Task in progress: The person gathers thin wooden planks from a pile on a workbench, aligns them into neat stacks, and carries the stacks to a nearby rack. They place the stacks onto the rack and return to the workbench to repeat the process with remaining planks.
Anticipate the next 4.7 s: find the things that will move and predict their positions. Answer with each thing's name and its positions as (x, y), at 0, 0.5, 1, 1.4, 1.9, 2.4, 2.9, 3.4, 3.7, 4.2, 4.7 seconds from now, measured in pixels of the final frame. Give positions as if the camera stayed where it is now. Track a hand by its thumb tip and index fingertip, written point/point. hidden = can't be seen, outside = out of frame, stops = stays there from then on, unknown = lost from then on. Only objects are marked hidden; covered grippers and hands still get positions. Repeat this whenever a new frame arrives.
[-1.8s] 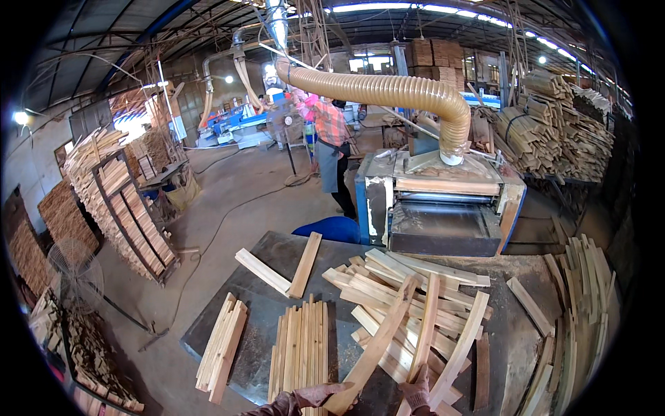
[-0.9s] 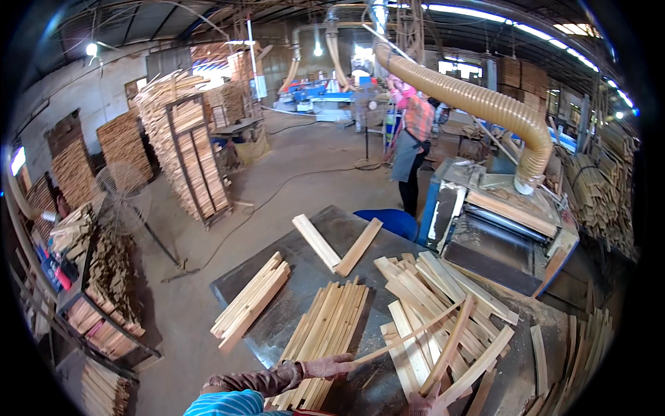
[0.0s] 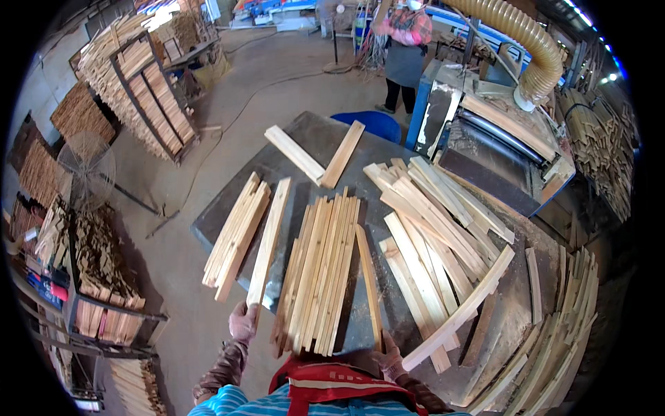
wide stack of thin wooden planks: (320, 272) (317, 270) (308, 277) (309, 269) (320, 254) (314, 271) (324, 260) stops
long pale wooden plank: (464, 310) hidden hidden hidden hidden (468, 293) (420, 265) (373, 273) (410, 263) (376, 256) (398, 268)
thin wooden plank: hidden hidden hidden hidden hidden hidden (456, 233) (444, 231) (431, 253) (379, 256) (403, 274)
knotted wooden plank: hidden hidden hidden hidden hidden hidden (474, 228) (474, 228) (474, 228) (446, 227) (443, 245)
left hand: (255, 306)/(254, 309) (282, 310)/(274, 307) (282, 315)/(275, 316) (284, 331)/(283, 329) (286, 335)/(289, 336) (264, 336)/(275, 337) (399, 298)/(400, 286) (366, 291)/(366, 288) (399, 282)/(403, 284) (376, 278)/(375, 276) (403, 283)/(398, 281)
right hand: (369, 354)/(381, 333) (342, 315)/(342, 308) (324, 282)/(324, 271) (326, 238)/(332, 227) (365, 211)/(378, 204) (445, 325)/(460, 322) (389, 313)/(406, 292) (456, 261)/(465, 249) (425, 288)/(431, 274) (458, 254)/(460, 242) (452, 251)/(449, 247)

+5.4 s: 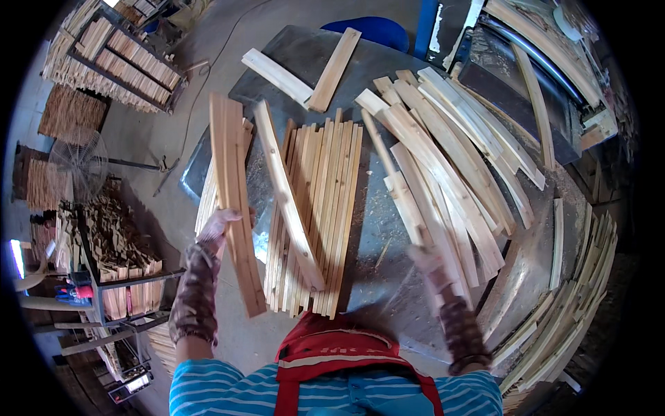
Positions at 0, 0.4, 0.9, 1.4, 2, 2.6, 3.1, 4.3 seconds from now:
long pale wooden plank: (233, 203) (254, 209) (232, 194) (258, 196) (257, 193) (275, 196) hidden hidden
thin wooden plank: (242, 203) (260, 209) (240, 194) (267, 199) (265, 195) hidden hidden hidden
knotted wooden plank: (288, 198) (288, 198) (275, 185) (344, 222) (350, 228) hidden hidden hidden
thin wooden plank: (405, 208) (353, 217) (349, 211) hidden hidden hidden hidden hidden
planed wooden plank: (536, 104) (536, 104) (536, 104) (536, 104) (512, 116) (438, 171) (325, 183) hidden
thin wooden plank: hidden hidden hidden hidden hidden (398, 155) (393, 177) (380, 221)
left hand: (242, 217)/(250, 211) (264, 225)/(266, 219) (239, 214)/(240, 209) (258, 213)/(259, 210) (254, 207)/(255, 204) (335, 217)/(331, 189) (300, 244)/(306, 231) (389, 256)/(404, 256)
right hand: (407, 248)/(416, 231) (344, 254)/(362, 241) (284, 232)/(293, 206) (340, 279)/(350, 263) (495, 201)/(521, 184) (430, 251)/(451, 232) (394, 226)/(407, 206) (393, 294)/(393, 282)

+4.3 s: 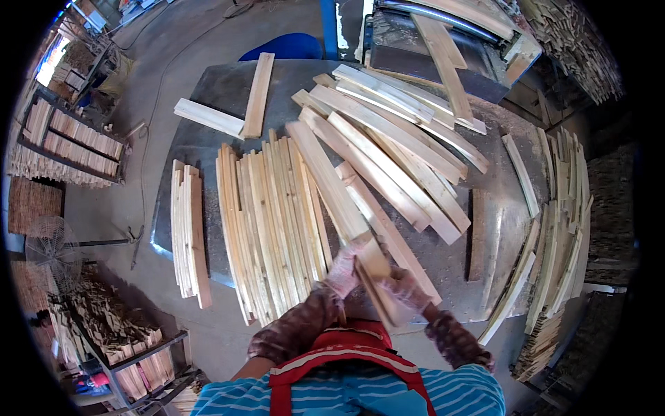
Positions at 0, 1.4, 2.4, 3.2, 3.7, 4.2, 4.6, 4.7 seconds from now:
wide stack of thin wooden planks: (272, 229) (277, 220) (275, 230) (208, 388) outside outside outside outside
left hand: (361, 243)/(376, 239) (221, 225)/(237, 229) (184, 272)/(204, 251) outside/(225, 405) outside outside outside outside
right hand: (378, 277)/(376, 267) (324, 220)/(330, 212) (364, 261)/(365, 237) (238, 359)/(224, 343) outside/(180, 415) outside outside/(172, 410) (173, 409)/(173, 404)

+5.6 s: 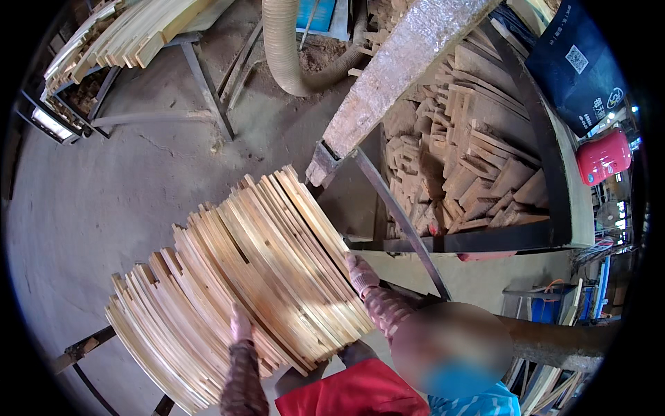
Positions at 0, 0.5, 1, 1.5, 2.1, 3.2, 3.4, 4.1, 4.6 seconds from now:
wide stack of thin wooden planks: (275, 270) (294, 260) (294, 260) (294, 260) hidden hidden hidden hidden hidden
bundle of thin wooden planks: hidden hidden (555, 386) (555, 386) (555, 386) (555, 386) (555, 386) (551, 383) (543, 392)
left hand: (233, 303)/(247, 317) (259, 308)/(250, 312) (339, 353)/(332, 352) (394, 345)/(383, 347) (509, 350)/(501, 351) (536, 368)/(530, 367) (550, 367)/(543, 365) (539, 394)/(535, 391) (535, 399)/(530, 400)
right hand: (343, 256)/(350, 252) (351, 271)/(338, 269) (420, 372)/(413, 372) outside (462, 415)/(461, 415) outside/(521, 415) outside (536, 402)/(534, 401) (533, 404)/(527, 404)

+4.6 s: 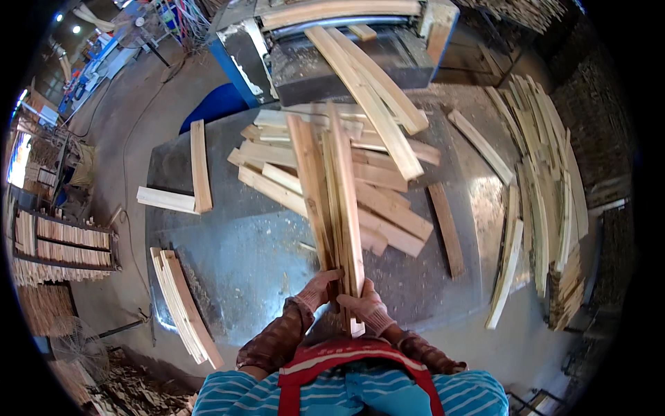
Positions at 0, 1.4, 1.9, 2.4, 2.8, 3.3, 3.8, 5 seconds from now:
bundle of thin wooden planks: (335, 213) (274, 266) (260, 256) stops
pair of planed wooden planks: (366, 102) (366, 102) (350, 122) (350, 125) (347, 126) (302, 206) (228, 271) (241, 260)
planed wooden plank: (363, 32) (363, 32) (363, 32) (366, 69) (334, 81) (277, 205) (221, 275) hidden
pair of thin wooden planks: hidden (313, 207) (313, 207) (313, 207) (313, 207) (313, 207) (322, 203) (311, 221)
left hand: (339, 270)/(346, 269) (286, 313)/(282, 309) (300, 236)/(289, 218) (367, 175)/(363, 168) (375, 163)/(377, 157) (315, 239)/(312, 221) (251, 299)/(239, 284) (273, 275)/(253, 262)
right hand: (342, 296)/(354, 280) (389, 231)/(380, 220) (380, 186)/(379, 186) (397, 115)/(409, 90) (383, 149)/(399, 121) (303, 274)/(326, 240) (366, 237)/(389, 209) (348, 271)/(361, 251)

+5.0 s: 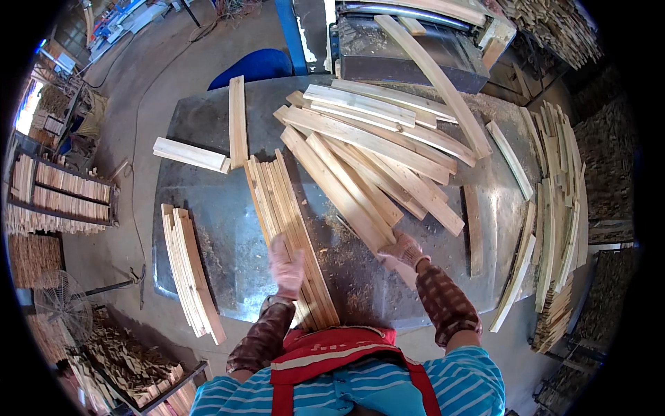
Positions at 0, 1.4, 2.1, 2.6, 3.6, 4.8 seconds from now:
pair of thin wooden planks: (348, 198) (267, 211) (268, 250) hidden hidden hidden
planed wooden plank: (439, 83) (411, 65) (290, 260) hidden hidden hidden
planed wooden plank: (412, 26) (412, 26) (412, 26) (408, 60) (261, 178) (256, 244)
broad thin wooden plank: hidden (368, 138) (368, 138) (368, 138) (368, 138) (400, 175)
left hand: (303, 248)/(282, 232) (278, 240)/(275, 234) (270, 265)/(266, 261) (254, 235)/(254, 234) (283, 228)/(284, 222) (254, 256)/(246, 253)
right hand: (379, 253)/(392, 235) (423, 153)/(436, 136) (331, 276)/(332, 256) (429, 110)/(445, 92) (336, 227)/(343, 196) (386, 228)/(403, 205)

